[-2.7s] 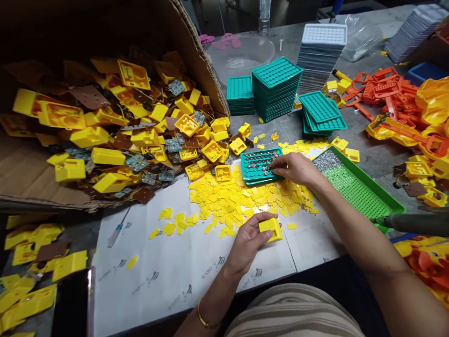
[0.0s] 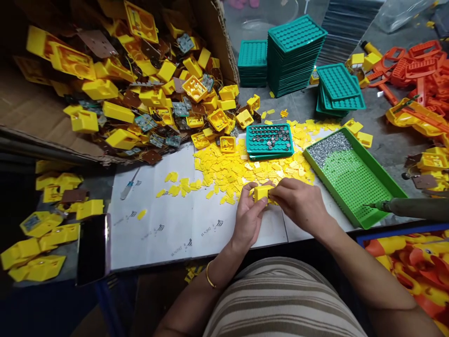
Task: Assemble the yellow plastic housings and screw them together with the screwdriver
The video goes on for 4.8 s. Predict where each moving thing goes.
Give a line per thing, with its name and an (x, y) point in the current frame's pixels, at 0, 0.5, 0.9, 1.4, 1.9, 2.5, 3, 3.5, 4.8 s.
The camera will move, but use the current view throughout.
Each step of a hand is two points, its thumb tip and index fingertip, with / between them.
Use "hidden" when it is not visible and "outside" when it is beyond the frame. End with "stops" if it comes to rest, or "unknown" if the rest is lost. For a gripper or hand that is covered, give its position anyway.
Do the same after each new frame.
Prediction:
yellow plastic housing: (264, 193) (257, 187) (257, 185) (259, 188) (261, 191) (267, 195) (264, 189) (257, 188) (281, 202)
left hand: (271, 198)/(257, 187) (259, 187)/(256, 177) (257, 184)/(254, 175) (263, 187)/(261, 177) (267, 194)/(265, 183) (272, 201)/(273, 187) (264, 189)/(264, 176) (259, 192)/(254, 180) (282, 195)/(279, 191)
right hand: (273, 195)/(271, 197) (272, 145)/(266, 145) (273, 150)/(271, 151) (267, 185)/(266, 186) (269, 192)/(270, 195) (272, 199)/(276, 186) (273, 196)/(270, 181) (276, 197)/(278, 195) unknown

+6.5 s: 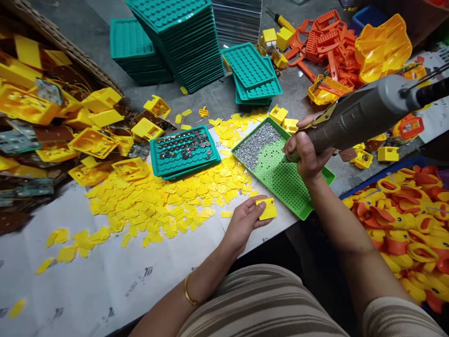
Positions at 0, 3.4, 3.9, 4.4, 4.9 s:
yellow plastic housing with wired circuit board: (130, 169) outside (173, 235) (211, 242) (218, 237)
grey electric screwdriver: (358, 117) hidden (336, 190) stops
left hand: (267, 202)/(267, 199) outside (146, 264)/(171, 229) (203, 261)/(204, 231) (219, 254)/(211, 225)

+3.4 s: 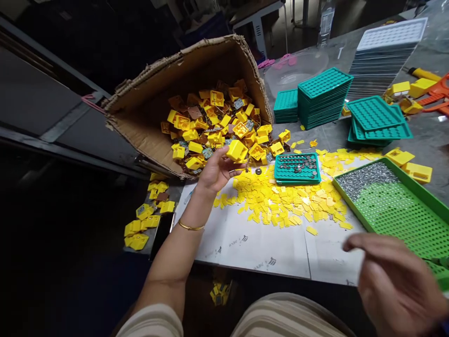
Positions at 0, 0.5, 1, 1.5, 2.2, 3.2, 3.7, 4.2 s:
yellow plastic housing with wired circuit board: (237, 151) (284, 216) (292, 242) (298, 242) (297, 241) (303, 242) (305, 250) (299, 263)
left hand: (231, 148)/(239, 153) (279, 221)/(288, 211) (286, 253)/(293, 229) (302, 256)/(298, 229) (308, 258)/(301, 230) (312, 253)/(309, 229) (314, 260)/(306, 236) (313, 260)/(309, 254)

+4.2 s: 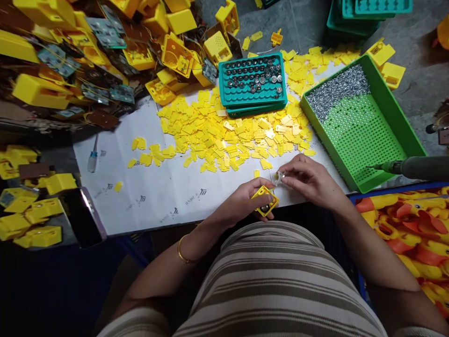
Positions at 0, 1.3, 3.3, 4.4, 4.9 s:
yellow plastic housing with wired circuit board: (265, 200) (270, 188) (289, 179) (312, 176) (315, 173)
grey electric screwdriver: (427, 168) (427, 168) outside outside outside
left hand: (278, 198)/(273, 192) (274, 199)/(276, 177) (292, 177)/(288, 164) (315, 173)/(312, 165) (316, 172)/(315, 164)
right hand: (281, 182)/(279, 176) (286, 211)/(273, 204) outside/(428, 143) outside outside

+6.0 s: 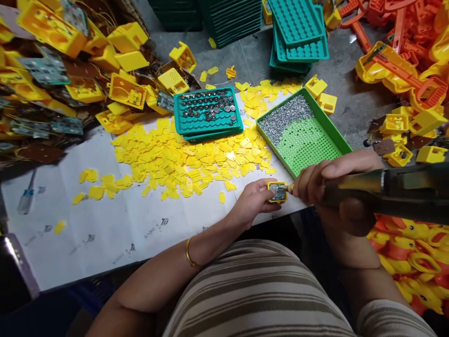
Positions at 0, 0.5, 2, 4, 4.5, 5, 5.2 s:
yellow plastic housing with wired circuit board: (277, 192) (276, 193) (279, 137) (277, 195) (263, 195) (246, 202) (230, 212)
grey electric screwdriver: (400, 192) (399, 191) (428, 111) hidden (415, 167) (392, 176) (392, 176)
left hand: (281, 193)/(281, 184) (281, 193)/(282, 182) (285, 138)/(286, 124) (284, 197)/(285, 187) (252, 183)/(266, 181) (239, 207)/(250, 186) (230, 219)/(235, 190)
right hand: (340, 208)/(334, 179) (349, 211)/(337, 176) (359, 116)/(356, 105) unknown

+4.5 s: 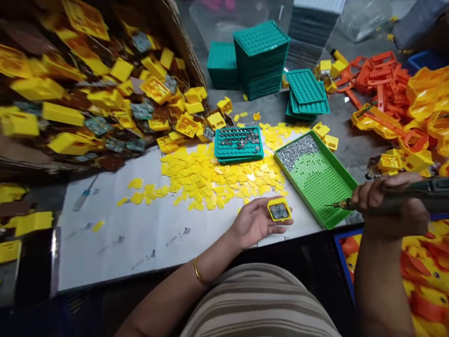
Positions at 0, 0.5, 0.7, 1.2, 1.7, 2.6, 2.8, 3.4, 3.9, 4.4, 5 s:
yellow plastic housing with wired circuit board: (279, 210) (264, 215) (251, 222) (243, 219) (244, 218) (231, 208) (225, 199) (226, 192) (231, 194) (232, 191) (235, 191)
grey electric screwdriver: (414, 197) (395, 204) stops
left hand: (271, 198)/(282, 198) (259, 218)/(268, 202) (251, 227)/(256, 204) (244, 228)/(250, 206) (245, 226)/(250, 205) (233, 214)/(237, 197) (230, 203)/(225, 191) (228, 190)/(228, 181) (228, 190)/(232, 182) stops
right hand: (408, 198)/(395, 183) (294, 175)/(291, 166) (261, 145)/(257, 143) (257, 150)/(254, 149) (245, 146)/(242, 144) (242, 147)/(241, 150) (238, 151)/(237, 150) (235, 189)/(237, 193) (236, 189)/(237, 189) (256, 152)/(253, 152) (245, 180)/(248, 172)

